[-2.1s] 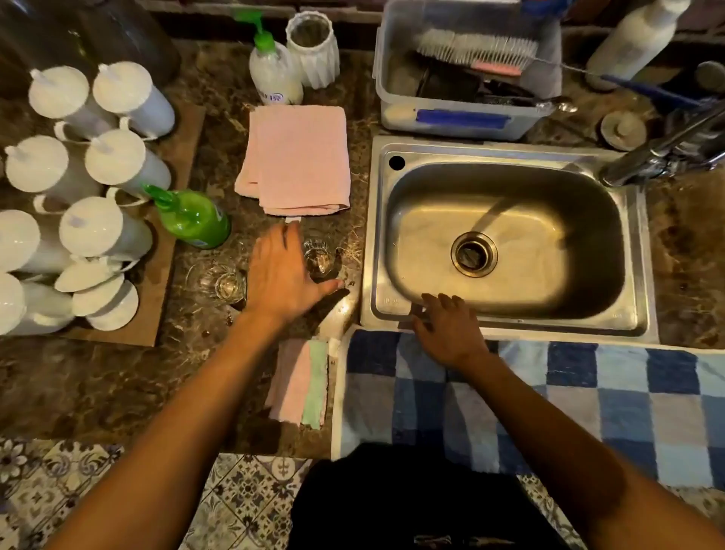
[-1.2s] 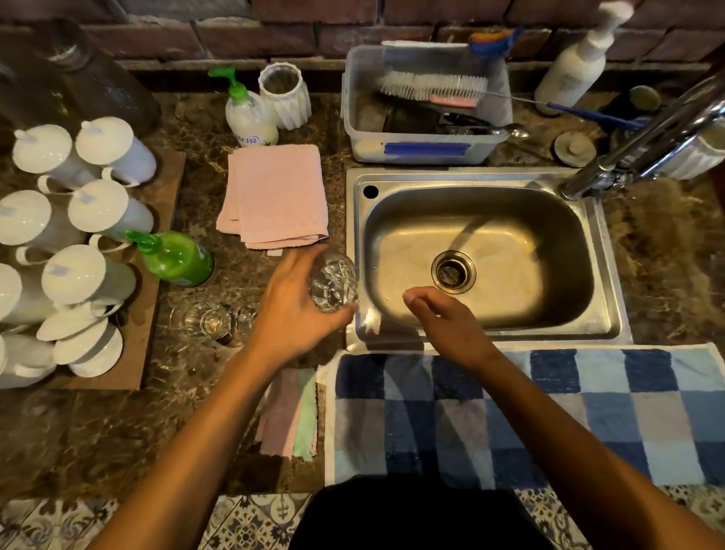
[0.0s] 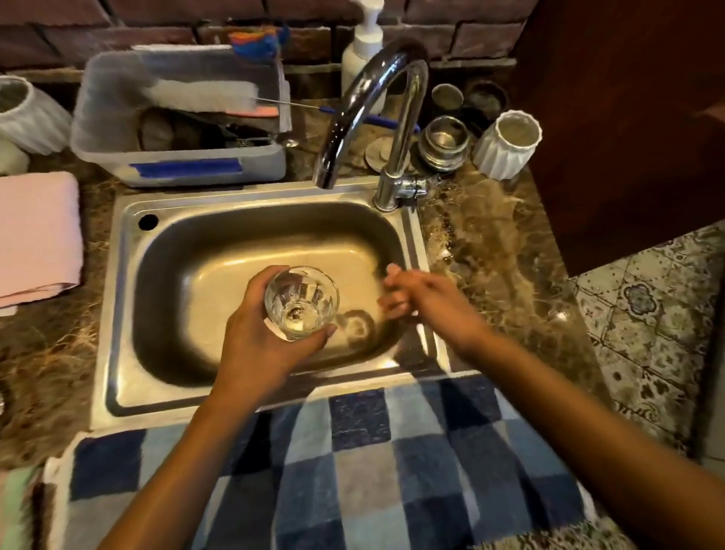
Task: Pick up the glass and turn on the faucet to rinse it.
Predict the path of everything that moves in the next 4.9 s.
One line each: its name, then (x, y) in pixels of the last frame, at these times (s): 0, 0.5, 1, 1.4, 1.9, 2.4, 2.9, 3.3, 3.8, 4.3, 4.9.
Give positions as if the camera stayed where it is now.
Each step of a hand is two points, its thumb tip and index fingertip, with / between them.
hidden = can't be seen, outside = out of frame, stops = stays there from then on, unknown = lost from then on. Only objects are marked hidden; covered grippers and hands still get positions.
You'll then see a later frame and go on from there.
clear faceted drinking glass: (301, 303) (291, 306) (295, 312) (291, 311) (288, 310) (297, 300) (312, 292) (310, 282) stops
left hand: (333, 333)/(292, 269) (315, 328)/(285, 287) (319, 334)/(291, 293) (316, 332)/(286, 292) (314, 331)/(284, 290) (322, 318)/(293, 274) (282, 274)/(303, 274) (300, 273)/(316, 277) (299, 274)/(313, 283) (302, 275)/(316, 281) (304, 278)/(311, 287)
right hand: (393, 262)/(385, 284) (432, 174)/(424, 191) (436, 172)/(425, 192) (440, 172)/(429, 188) (434, 175)/(432, 179) (336, 294)/(332, 285) (327, 286)/(320, 302) (297, 294)/(297, 284) (289, 307)/(291, 306) (296, 282)/(300, 288) (286, 286)/(295, 287)

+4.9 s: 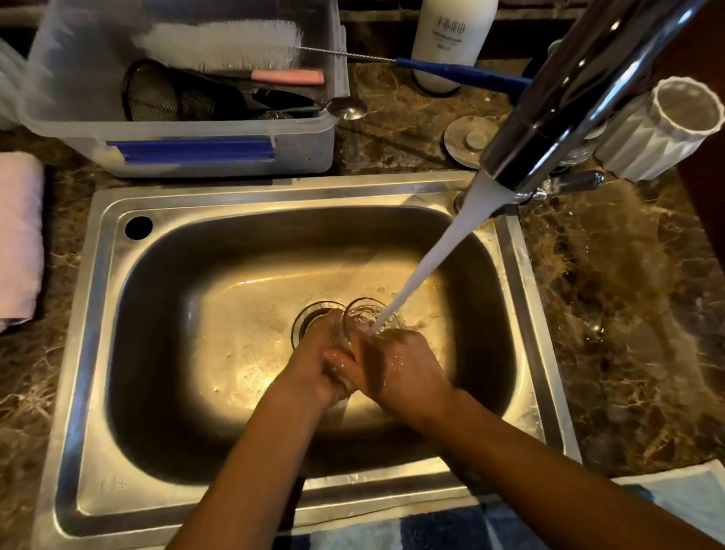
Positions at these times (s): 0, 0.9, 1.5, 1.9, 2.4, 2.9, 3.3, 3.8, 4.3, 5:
clear faceted drinking glass: (367, 324) (371, 313) (372, 338) (370, 326) (378, 325) (377, 326) (366, 332) (355, 338) (365, 346) (368, 328)
left hand: (351, 311)/(364, 327) (352, 319)/(374, 325) (360, 321)/(380, 335) (349, 313)/(373, 327) (362, 311)/(375, 322) (361, 304)/(374, 328) (361, 315)/(373, 334) (344, 313)/(356, 333) (362, 319)/(371, 334) (351, 321)/(363, 332)
right hand: (336, 335)/(342, 329) (341, 323)/(346, 326) (339, 340)/(346, 335) (336, 354)/(343, 345) (359, 320)/(353, 338) (380, 304)/(368, 334) (365, 308)/(354, 330) (352, 301)/(346, 333) (365, 309)/(350, 329) (340, 350)/(339, 347)

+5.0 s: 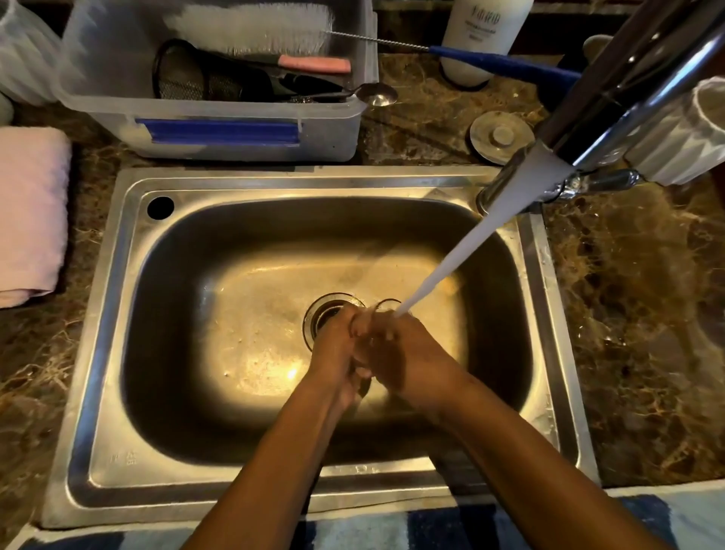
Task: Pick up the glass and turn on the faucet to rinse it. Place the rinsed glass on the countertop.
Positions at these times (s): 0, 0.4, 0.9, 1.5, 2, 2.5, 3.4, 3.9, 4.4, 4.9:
clear faceted drinking glass: (383, 320) (381, 341) (397, 327) (398, 334) (415, 339) (396, 320) (487, 318) (644, 297) (666, 282) (681, 274)
left hand: (365, 313)/(377, 324) (363, 314)/(377, 319) (379, 296)/(390, 305) (381, 300)/(403, 304) (407, 311)/(419, 313) (383, 293)/(413, 304) (384, 299)/(401, 327) (378, 415)/(363, 447) (374, 418)/(365, 444) (386, 438)/(372, 446)
right hand: (355, 339)/(354, 337) (363, 316)/(351, 327) (399, 293)/(382, 309) (397, 296)/(380, 319) (422, 308)/(411, 319) (440, 278)/(415, 279) (468, 338)/(491, 301) (646, 290)/(673, 284) (656, 275)/(700, 277) (548, 372)/(563, 339)

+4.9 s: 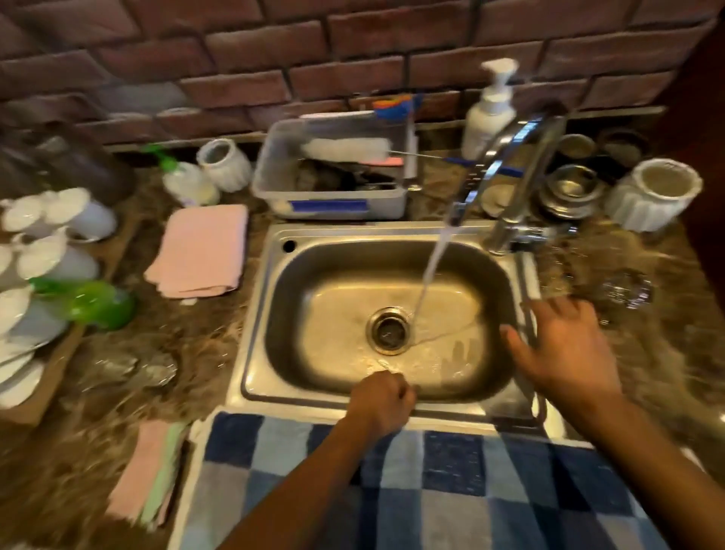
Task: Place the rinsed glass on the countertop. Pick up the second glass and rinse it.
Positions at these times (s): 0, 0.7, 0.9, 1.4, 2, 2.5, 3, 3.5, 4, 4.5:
clear faceted drinking glass: (153, 370) (153, 373) (118, 370) (125, 361) (258, 304) (361, 310) (414, 301) (418, 291) (414, 293) (420, 305)
left hand: (411, 389)/(403, 398) (143, 387)/(117, 346) (134, 388)/(117, 333) (135, 382)/(131, 331) (234, 297)/(257, 295) (354, 299)/(376, 304) (399, 292)/(412, 296) (405, 291)/(420, 298) (401, 293)/(421, 300) (411, 296)/(423, 310)
right hand: (497, 335)/(514, 321) (146, 372)/(166, 356) (106, 365)/(136, 360) (143, 363)/(147, 372) (287, 306)/(281, 314) (381, 305)/(376, 306) (405, 292)/(398, 307) (406, 275)/(402, 293) (403, 282)/(397, 291) (400, 301)/(397, 305)

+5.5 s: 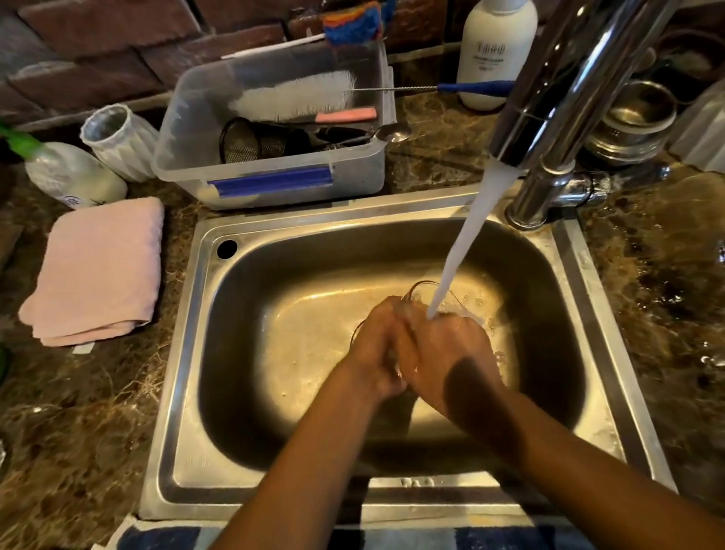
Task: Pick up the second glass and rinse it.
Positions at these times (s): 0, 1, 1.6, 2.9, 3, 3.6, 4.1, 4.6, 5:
clear faceted drinking glass: (428, 312) (407, 336) (404, 338) (427, 353) (427, 352) (418, 349) (415, 348) (424, 337) (415, 338)
left hand: (410, 297)/(435, 317) (398, 336)/(417, 336) (406, 327)/(423, 343) (413, 312)/(418, 327) (411, 316)/(415, 328) (395, 313)/(409, 327) (398, 308)/(418, 329) (411, 319)/(430, 332) (402, 330)/(424, 342)
right hand: (387, 327)/(395, 328) (384, 337)/(381, 347) (369, 357)/(376, 344) (420, 318)/(404, 329) (415, 324)/(402, 337) (424, 307)/(408, 317) (412, 309)/(409, 308) (392, 327)/(387, 343) (393, 329)/(392, 345)

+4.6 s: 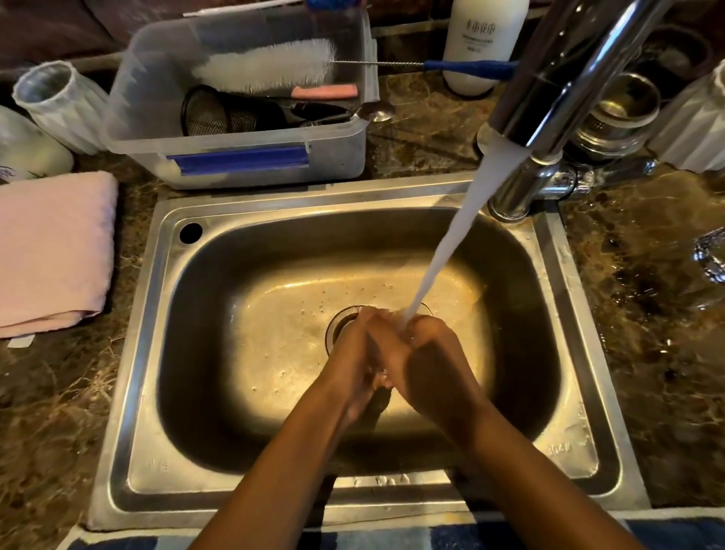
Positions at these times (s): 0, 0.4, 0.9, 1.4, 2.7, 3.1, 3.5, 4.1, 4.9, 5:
clear faceted drinking glass: (403, 331) (393, 331) (386, 339) (387, 330) (412, 337) (414, 332) (464, 333) (495, 390) outside outside
left hand: (390, 312)/(409, 326) (380, 323)/(403, 336) (379, 315)/(404, 328) (378, 320)/(400, 334) (399, 312)/(418, 329) (457, 352)/(449, 362) (370, 343)/(388, 361) (508, 473)/(456, 358) (470, 447)/(441, 436) (444, 457)/(428, 458)
right hand: (370, 321)/(364, 337) (371, 323)/(370, 339) (340, 326)/(357, 357) (350, 342)/(359, 351) (397, 308)/(415, 307) (432, 311)/(404, 337) (448, 319)/(465, 303) (497, 351)/(518, 351) outside outside

